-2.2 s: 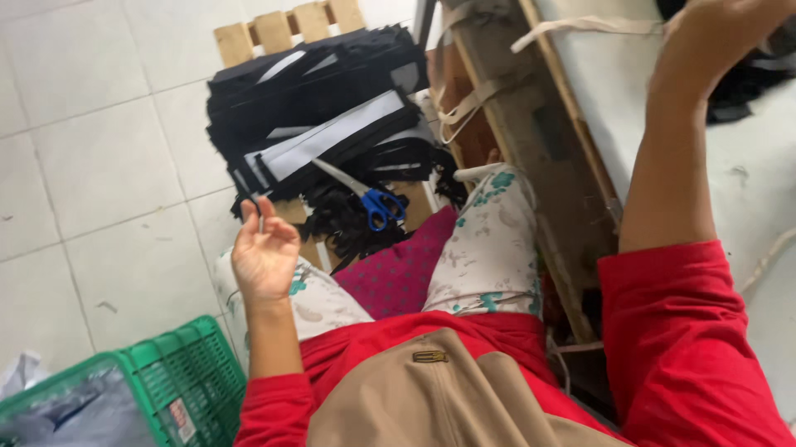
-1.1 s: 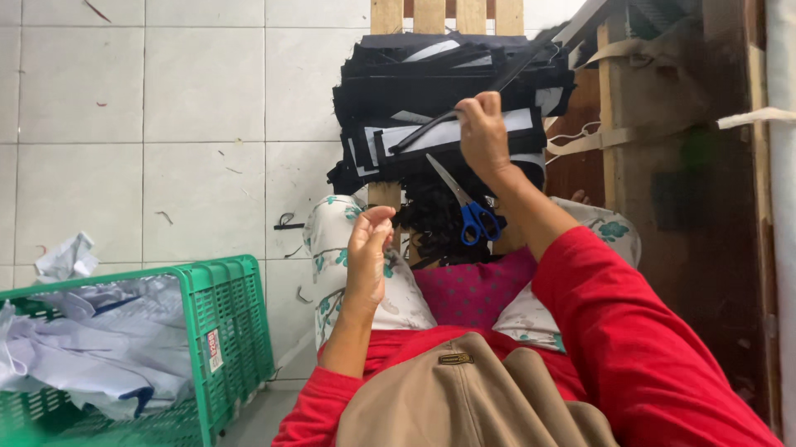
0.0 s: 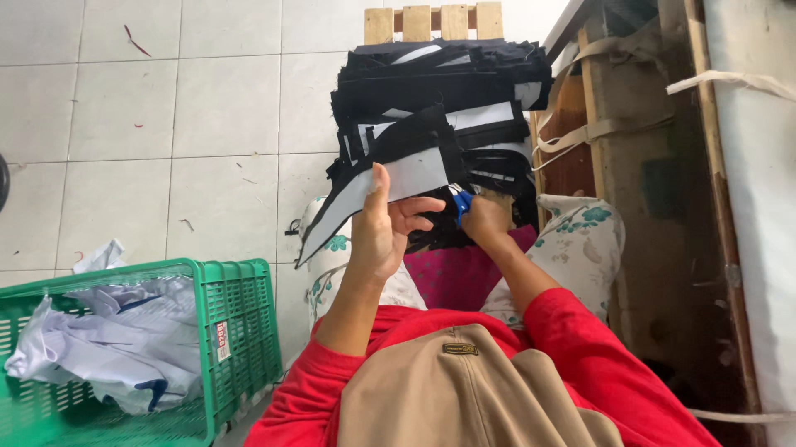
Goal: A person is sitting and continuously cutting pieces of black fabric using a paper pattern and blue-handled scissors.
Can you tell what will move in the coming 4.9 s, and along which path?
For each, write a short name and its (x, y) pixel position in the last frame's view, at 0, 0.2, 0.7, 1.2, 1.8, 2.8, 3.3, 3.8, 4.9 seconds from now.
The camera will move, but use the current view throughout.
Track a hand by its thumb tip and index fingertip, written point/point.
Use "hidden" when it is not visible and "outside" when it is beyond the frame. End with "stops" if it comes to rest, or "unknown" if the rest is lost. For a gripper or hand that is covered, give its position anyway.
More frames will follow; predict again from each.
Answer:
blue-handled scissors: (458, 196) (461, 197) (463, 223) (458, 223) (458, 232) (471, 211) (469, 214) (509, 165) (561, 118)
black fabric strip with white pattern: (383, 171) (387, 164) (411, 157) (399, 173) (386, 167) (413, 177) (410, 178) (450, 216) (457, 182)
left hand: (381, 174)/(419, 179) (410, 171)/(425, 177) (423, 160)/(432, 166) (411, 179)/(426, 180) (399, 175)/(411, 176) (429, 194)/(444, 196) (426, 201)/(439, 197) (460, 243)/(464, 243) (447, 160)/(449, 176)
right hand: (464, 222)/(474, 217) (459, 217)/(459, 217) (475, 272)/(452, 263) (469, 267)/(452, 264) (452, 268)/(461, 279) (469, 242)/(462, 254) (464, 246)/(460, 259) (506, 183)/(474, 208) (512, 163)/(517, 156)

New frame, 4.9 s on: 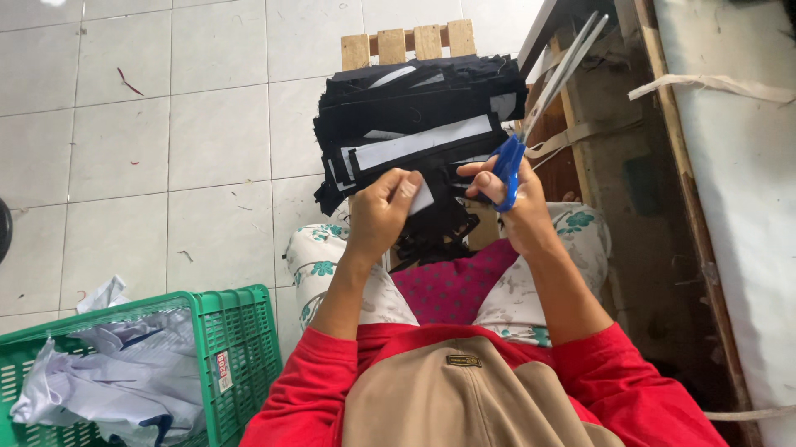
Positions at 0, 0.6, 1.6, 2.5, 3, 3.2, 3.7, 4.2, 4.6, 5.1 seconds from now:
blue-handled scissors: (522, 134) (476, 152) (465, 137) (503, 128) (466, 190) (443, 230) (436, 232) stops
black fabric strip with white pattern: (423, 205) (441, 223) (430, 220) (407, 191) (360, 155) (353, 163) (371, 166) (369, 169) (368, 172) (374, 175)
left hand: (416, 183)/(420, 197) (447, 236)/(439, 222) (412, 183)/(411, 181) (375, 199)/(410, 191) (385, 172)/(388, 164) (389, 161)/(385, 152) (399, 176)/(394, 171) (399, 186)/(394, 184) (399, 179)/(393, 175) (406, 184)/(399, 177)
right hand: (478, 181)/(484, 174) (449, 212)/(455, 194) (442, 200)/(452, 181) (449, 177)/(466, 168) (445, 260)/(447, 227) (434, 290)/(433, 264) (434, 282)/(431, 274) (425, 282)/(433, 282) (426, 280)/(435, 285) (426, 275)/(441, 286)

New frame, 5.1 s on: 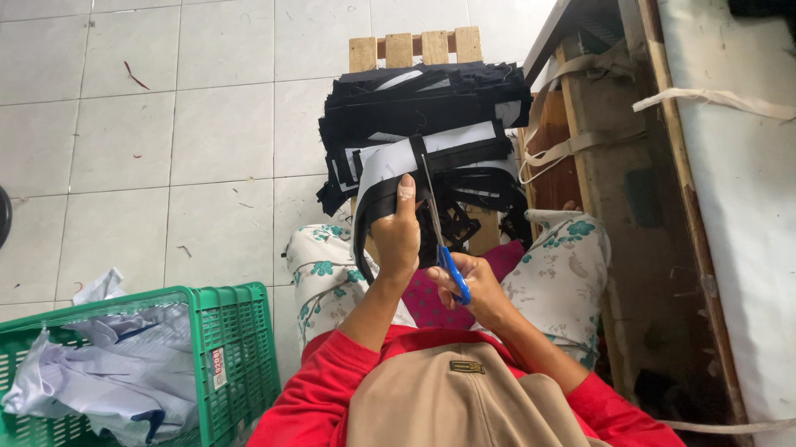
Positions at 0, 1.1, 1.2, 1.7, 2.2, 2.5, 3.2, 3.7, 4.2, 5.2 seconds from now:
blue-handled scissors: (440, 242) (443, 239) (448, 237) (446, 202) (444, 215) (439, 216) (431, 197) stops
black fabric strip with white pattern: (379, 178) (390, 199) (395, 203) (391, 206) (398, 208) (398, 209) (404, 227) (377, 209) (431, 221) (440, 216)
left hand: (411, 188)/(404, 181) (430, 214)/(422, 207) (434, 210)/(428, 206) (416, 213)/(418, 210) (413, 212)/(414, 212) (408, 214)/(410, 219) (385, 216)/(354, 216) (273, 195)/(316, 164) (448, 226)/(441, 206) (404, 223)/(404, 208)
right hand: (427, 279)/(441, 291) (431, 269)/(441, 285) (436, 267)/(443, 281) (440, 235)/(444, 238) (451, 248)/(454, 234) (438, 239)/(443, 232) (436, 256)/(441, 256) (459, 261)/(459, 254) (454, 200)/(429, 195) (418, 248)/(418, 249)

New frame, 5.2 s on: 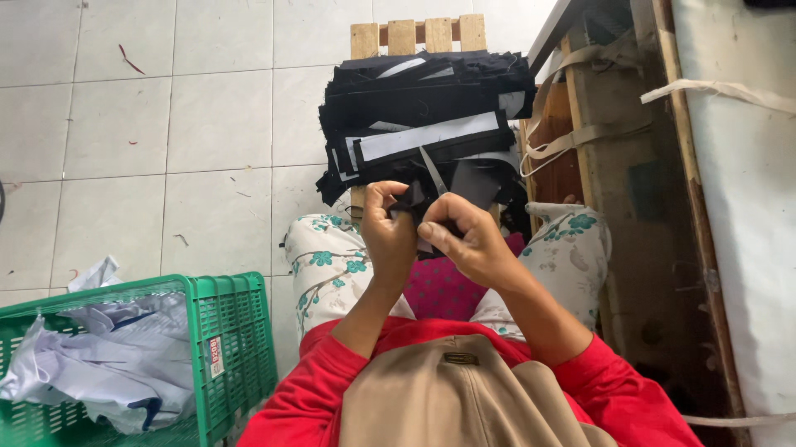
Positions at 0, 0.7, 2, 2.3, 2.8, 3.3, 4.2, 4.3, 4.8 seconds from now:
black fabric strip with white pattern: (442, 205) (457, 224) (447, 222) (453, 209) (417, 207) (413, 152) (453, 204) (452, 209) (443, 195)
left hand: (405, 212)/(406, 196) (444, 237)/(438, 228) (442, 233)/(463, 213) (431, 219)/(441, 191) (382, 142)/(361, 113) (403, 128)/(377, 103) (459, 179)/(464, 145) (458, 175)/(460, 150) (440, 155)/(457, 161)
right hand: (419, 237)/(419, 238) (469, 231)/(469, 210) (469, 208)/(446, 222) (469, 218)/(460, 213) (459, 247)/(454, 239) (452, 241)/(443, 232) (488, 161)/(472, 155) (476, 153)/(469, 158) (461, 126)/(463, 147)

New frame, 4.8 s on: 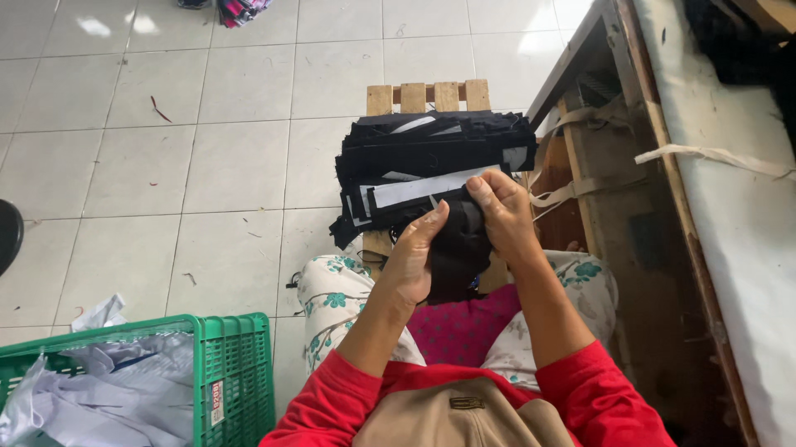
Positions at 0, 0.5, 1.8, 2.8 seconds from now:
black fabric strip with white pattern: (458, 246) (462, 241) (463, 249) (438, 225)
left hand: (456, 211)/(472, 216) (475, 250)/(477, 248) (468, 234)/(422, 183) (353, 224)/(354, 217)
right hand: (474, 184)/(476, 203) (470, 181)/(472, 205) (475, 239)/(466, 235) (538, 205)/(538, 212)

